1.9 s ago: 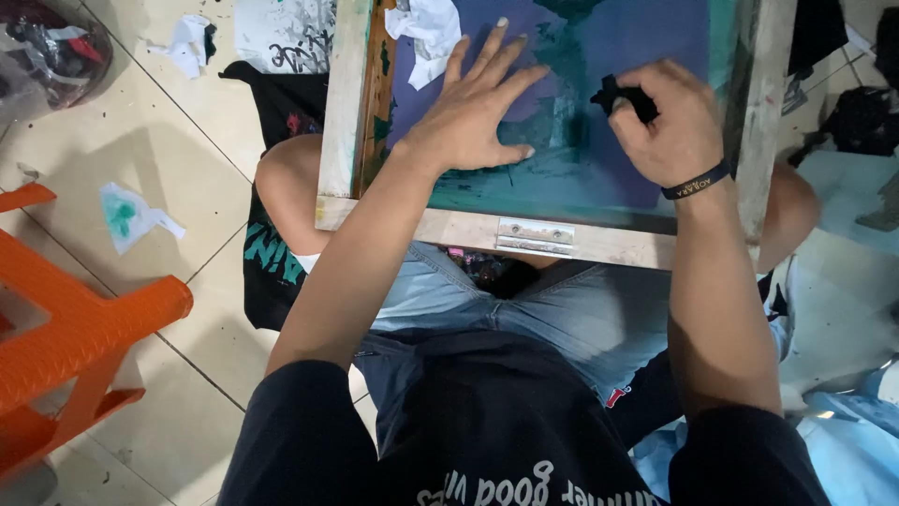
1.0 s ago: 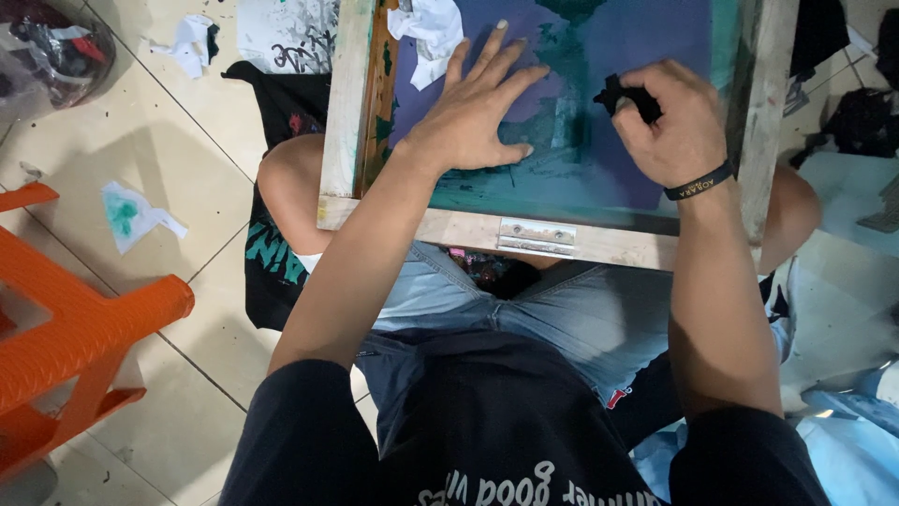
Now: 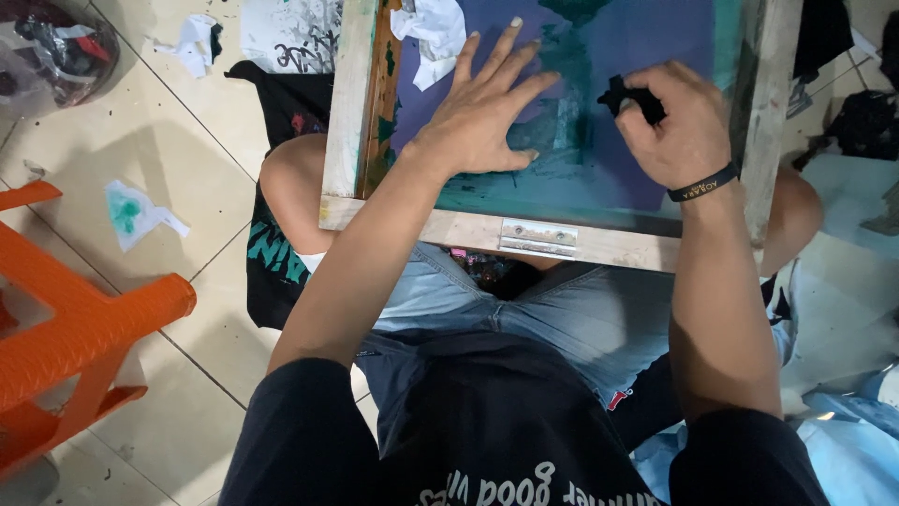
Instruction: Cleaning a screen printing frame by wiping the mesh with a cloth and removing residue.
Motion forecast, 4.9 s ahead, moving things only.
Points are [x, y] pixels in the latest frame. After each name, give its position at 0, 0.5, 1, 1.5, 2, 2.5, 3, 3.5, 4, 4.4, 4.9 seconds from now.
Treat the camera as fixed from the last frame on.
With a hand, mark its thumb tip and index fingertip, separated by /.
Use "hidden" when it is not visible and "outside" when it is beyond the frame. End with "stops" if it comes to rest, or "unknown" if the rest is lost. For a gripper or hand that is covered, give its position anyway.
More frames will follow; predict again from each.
white rag: [431, 37] [431, 37] [431, 37] [431, 37] [431, 37] [431, 37] [431, 37] [431, 37] [446, 22] [449, 20] [468, 50]
left hand: [532, 157]/[556, 77] [539, 156]/[559, 79] [537, 205]/[573, 96] [555, 210]/[583, 102] [557, 191]/[578, 87] [556, 178]/[571, 76] [463, 97]/[519, 5] [448, 35]/[478, 16] [457, 23]/outside [447, 29]/[442, 26] [458, 17]/[446, 54]

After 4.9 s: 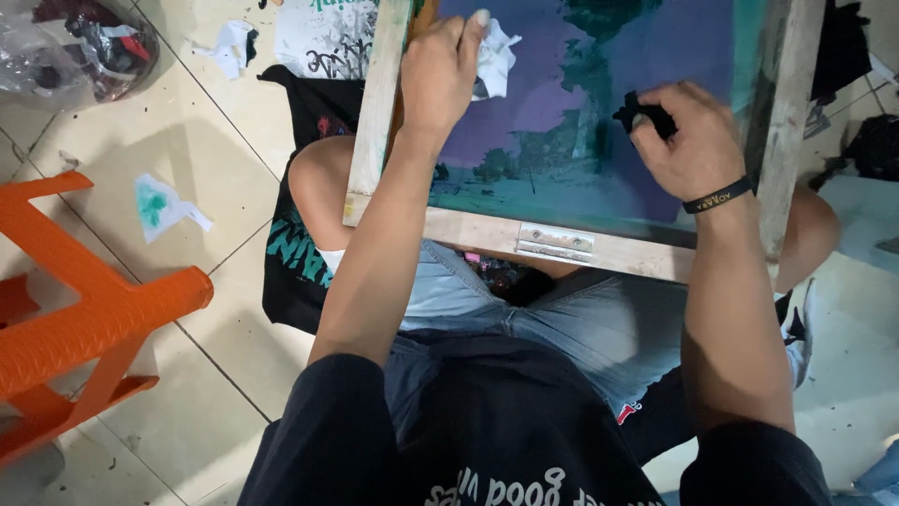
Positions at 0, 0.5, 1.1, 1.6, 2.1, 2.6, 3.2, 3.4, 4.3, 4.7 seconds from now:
black rag: [646, 114] [644, 114] [606, 149] [599, 149] [610, 140] [621, 133] [638, 120] [637, 121] [634, 129] [647, 123]
white rag: [489, 56] [515, 45] [550, 122] [552, 132] [557, 105] [552, 97] [508, 39] [511, 37] [601, 79] [614, 98]
left hand: [480, 26]/[466, 62] [486, 30]/[507, 47] [539, 105]/[568, 96] [553, 115]/[568, 118] [538, 86]/[557, 91] [527, 70]/[544, 67] [478, 21]/outside [483, 25]/[496, 7] [574, 54]/[598, 32] [612, 153]/[613, 58]
right hand: [642, 119]/[641, 99] [638, 118]/[638, 100] [587, 156]/[599, 115] [587, 155]/[575, 100] [595, 146]/[614, 79] [604, 131]/[597, 113] [635, 111]/[629, 93] [632, 113]/[627, 97] [621, 117]/[616, 107] [631, 114]/[664, 94]

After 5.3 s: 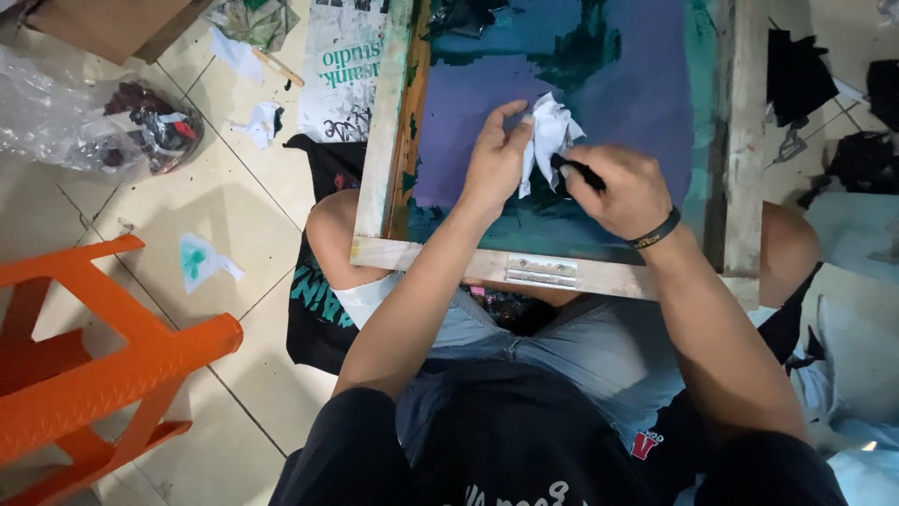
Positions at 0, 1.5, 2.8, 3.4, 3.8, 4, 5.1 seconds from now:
black rag: [580, 171] [589, 164] [565, 116] [559, 117] [553, 122] [540, 123] [554, 115]
white rag: [548, 138] [557, 152] [529, 99] hidden hidden hidden hidden
left hand: [525, 120]/[521, 106] [550, 178]/[555, 142] [528, 98]/[547, 81] [558, 137]/[546, 97] [536, 122]/[536, 98] [529, 121]/[526, 106] [554, 134]/[549, 105]
right hand: [570, 158]/[564, 154] [571, 155]/[583, 155] [581, 125]/[574, 103] [582, 121]/[579, 100] [571, 123]/[570, 119] [550, 134]/[549, 115] [565, 120]/[568, 92]

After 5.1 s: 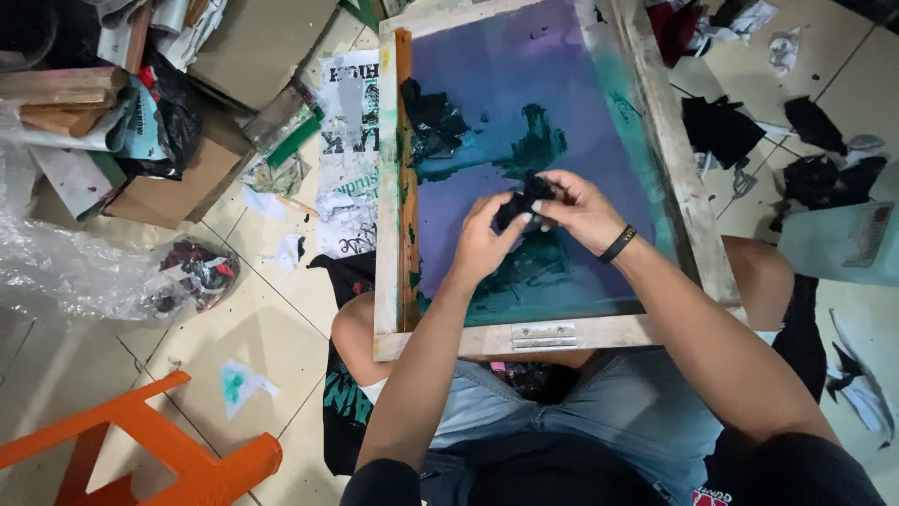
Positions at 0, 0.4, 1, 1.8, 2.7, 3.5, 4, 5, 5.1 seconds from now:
black rag: [523, 202] [523, 201] [524, 214] [506, 211] [578, 288] [572, 300] [546, 307] [449, 313] [465, 307]
left hand: [526, 217]/[517, 196] [510, 208]/[514, 198] [524, 226]/[523, 194] [503, 202]/[526, 198] [505, 225]/[515, 210] [469, 294]/[488, 271] [458, 293]/[469, 266] [401, 272]/[413, 255] [401, 271]/[412, 254]
right hand: [533, 204]/[530, 183] [536, 199]/[535, 182] [539, 201]/[535, 193] [514, 224]/[497, 201] [585, 299]/[574, 290] [574, 309]/[561, 303] [546, 314]/[537, 303] [448, 331]/[451, 315] [466, 321]/[456, 306]

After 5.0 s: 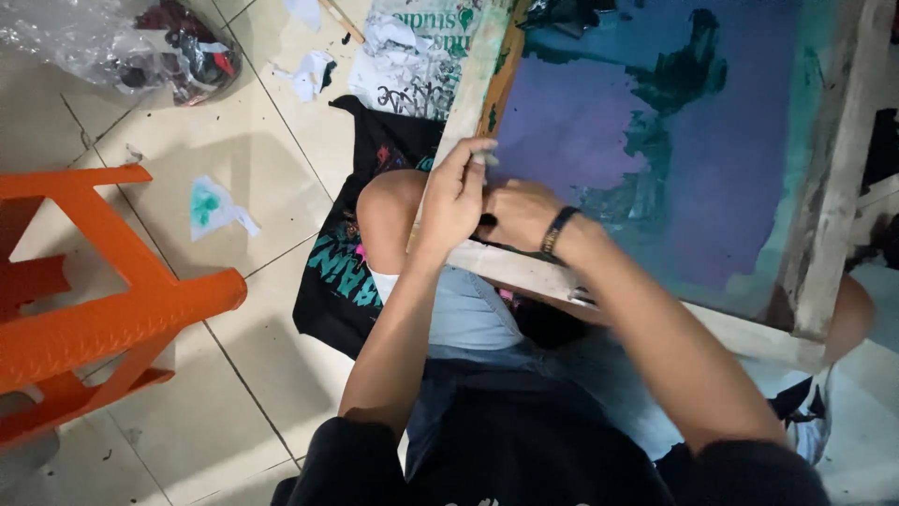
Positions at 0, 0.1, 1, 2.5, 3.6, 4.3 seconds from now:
black rag: [486, 222] [516, 225] [561, 235] [628, 269] [694, 227] [655, 159]
left hand: [473, 158]/[496, 143] [477, 157]/[498, 142] [580, 184]/[597, 173] [628, 181]/[640, 181] [639, 196]/[647, 192] [621, 124]/[634, 99]
right hand: [478, 241]/[486, 225] [510, 240]/[505, 220] [555, 250]/[552, 244] [629, 276]/[615, 268] [697, 226]/[687, 214] [654, 153]/[651, 140]

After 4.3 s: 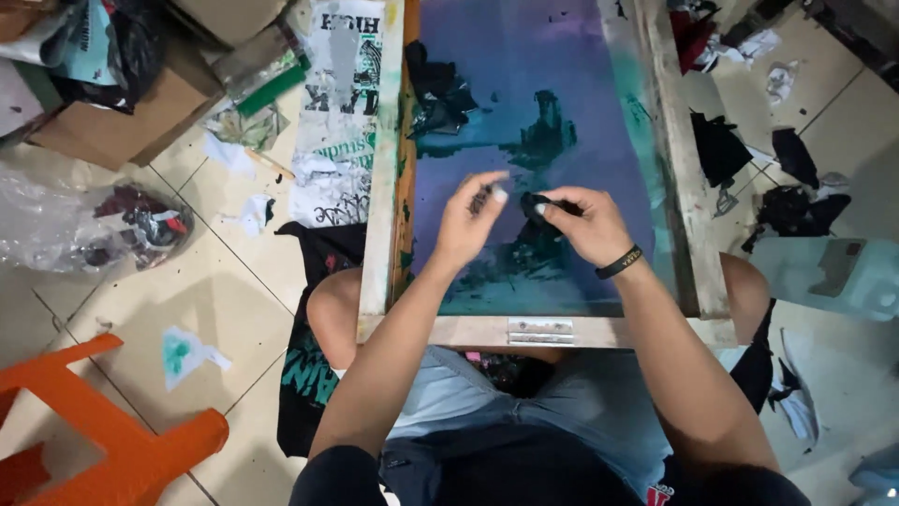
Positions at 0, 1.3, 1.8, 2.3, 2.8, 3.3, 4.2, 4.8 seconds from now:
black rag: [545, 208] [528, 209] [523, 209] [584, 190] [796, 257] [797, 247] [559, 230] [456, 238]
pale blue plastic bottle: [829, 273] [829, 273] [829, 273] [829, 273] [839, 262] [792, 244] [602, 208] [553, 222]
left hand: [505, 191]/[508, 171] [521, 227]/[518, 230] [518, 228]/[516, 225] [589, 200]/[566, 180] [788, 252]/[786, 257] [815, 267]/[790, 252] [519, 270]/[532, 229] [424, 243]/[449, 249]
right hand: [542, 204]/[537, 195] [539, 206]/[537, 198] [531, 206]/[529, 199] [612, 201]/[602, 187] [836, 303]/[843, 290] [801, 270]/[857, 286] [624, 276]/[696, 182] [551, 273]/[590, 194]

